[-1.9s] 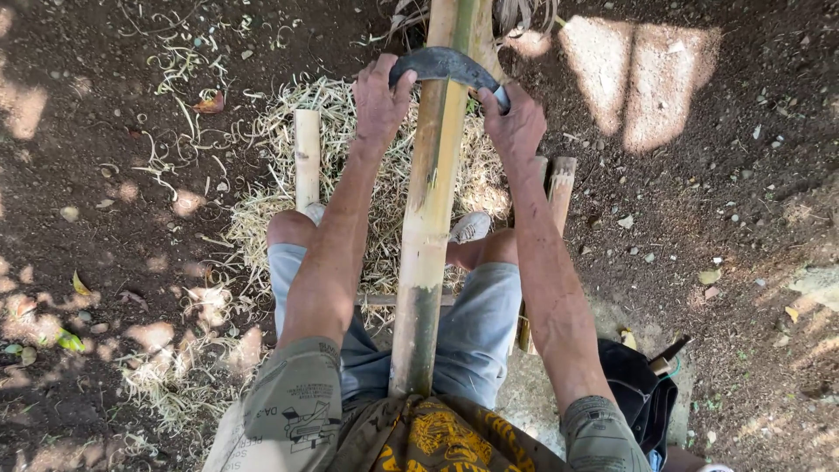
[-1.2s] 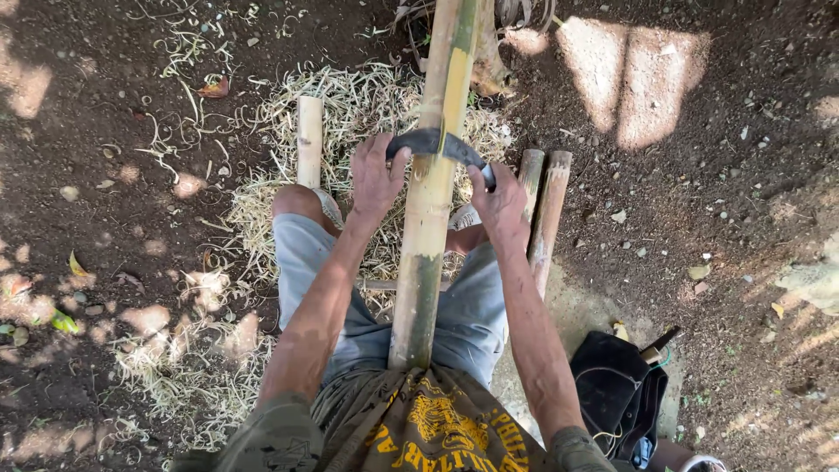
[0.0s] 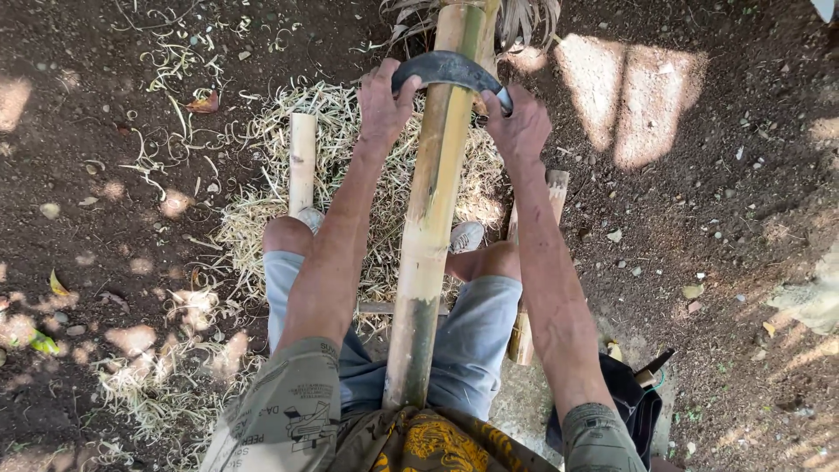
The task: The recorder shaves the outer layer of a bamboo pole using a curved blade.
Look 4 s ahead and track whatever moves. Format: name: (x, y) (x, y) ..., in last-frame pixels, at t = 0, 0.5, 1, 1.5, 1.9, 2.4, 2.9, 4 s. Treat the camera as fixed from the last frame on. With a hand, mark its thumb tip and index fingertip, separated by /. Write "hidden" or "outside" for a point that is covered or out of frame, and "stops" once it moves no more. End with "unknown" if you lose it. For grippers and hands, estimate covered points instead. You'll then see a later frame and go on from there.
curved sickle blade: (451, 67) (447, 115) (443, 207) (438, 210) (449, 98) (450, 92) (442, 156) (441, 180)
left hand: (417, 80)/(403, 69) (416, 124)/(400, 114) (405, 217)/(386, 201) (400, 222)/(387, 218) (415, 106)/(402, 106) (417, 104)/(405, 96) (407, 167)/(389, 151) (405, 190)/(396, 192)
right hand: (487, 94)/(504, 105) (482, 143)/(500, 152) (475, 233)/(489, 238) (472, 230)/(490, 244) (482, 120)/(502, 139) (485, 119)/(503, 134) (477, 184)/(495, 194) (476, 199)/(495, 214)

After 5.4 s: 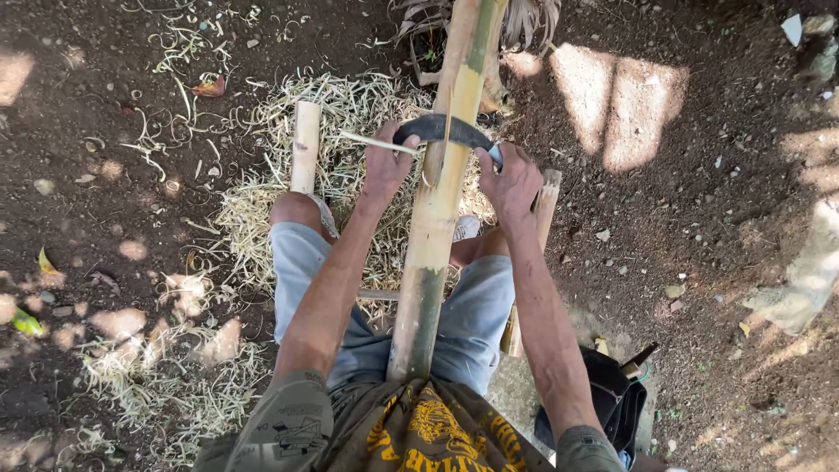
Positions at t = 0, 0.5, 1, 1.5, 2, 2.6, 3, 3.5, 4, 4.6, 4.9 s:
curved sickle blade: (446, 127) (430, 243) (439, 167) (449, 61) (444, 90) (438, 215) (439, 263) (506, 232) (504, 234) (486, 213) (474, 187)
long bamboo pole: (438, 189) (438, 189) (438, 189) (438, 189) (438, 189) (438, 189) (438, 189) (441, 211) (437, 215) (437, 215) (443, 202)
left hand: (419, 135)/(406, 137) (396, 249)/(384, 247) (399, 185)/(395, 187) (415, 80)/(403, 79) (416, 100)/(404, 104) (402, 225)/(390, 217) (358, 286)/(366, 279) (446, 351)/(416, 313) (443, 350)/(407, 302) (459, 329)/(454, 334) (447, 207)/(448, 173)
right hand: (480, 150)/(496, 158) (463, 260)/(479, 264) (472, 183)/(490, 195) (480, 78)/(497, 79) (479, 109)/(494, 111) (468, 235)/(486, 242) (478, 287)/(490, 294) (513, 293)/(499, 305) (509, 293)/(495, 304) (506, 268)/(499, 282) (495, 224)/(500, 237)

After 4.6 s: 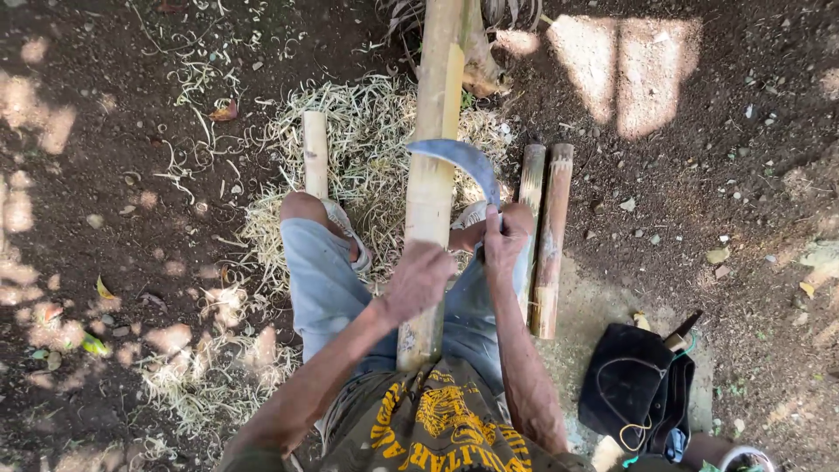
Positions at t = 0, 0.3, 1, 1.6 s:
curved sickle blade: (467, 157) (452, 134) (446, 35) (440, 48)
long bamboo pole: (431, 177) (430, 158) stops
left hand: (450, 268)/(446, 275) (413, 143)/(407, 108) (413, 44)/(405, 32) (405, 47)/(397, 38)
right hand: (493, 207)/(491, 225) (477, 166)/(486, 181) (470, 55)/(484, 67) (464, 72)/(480, 86)

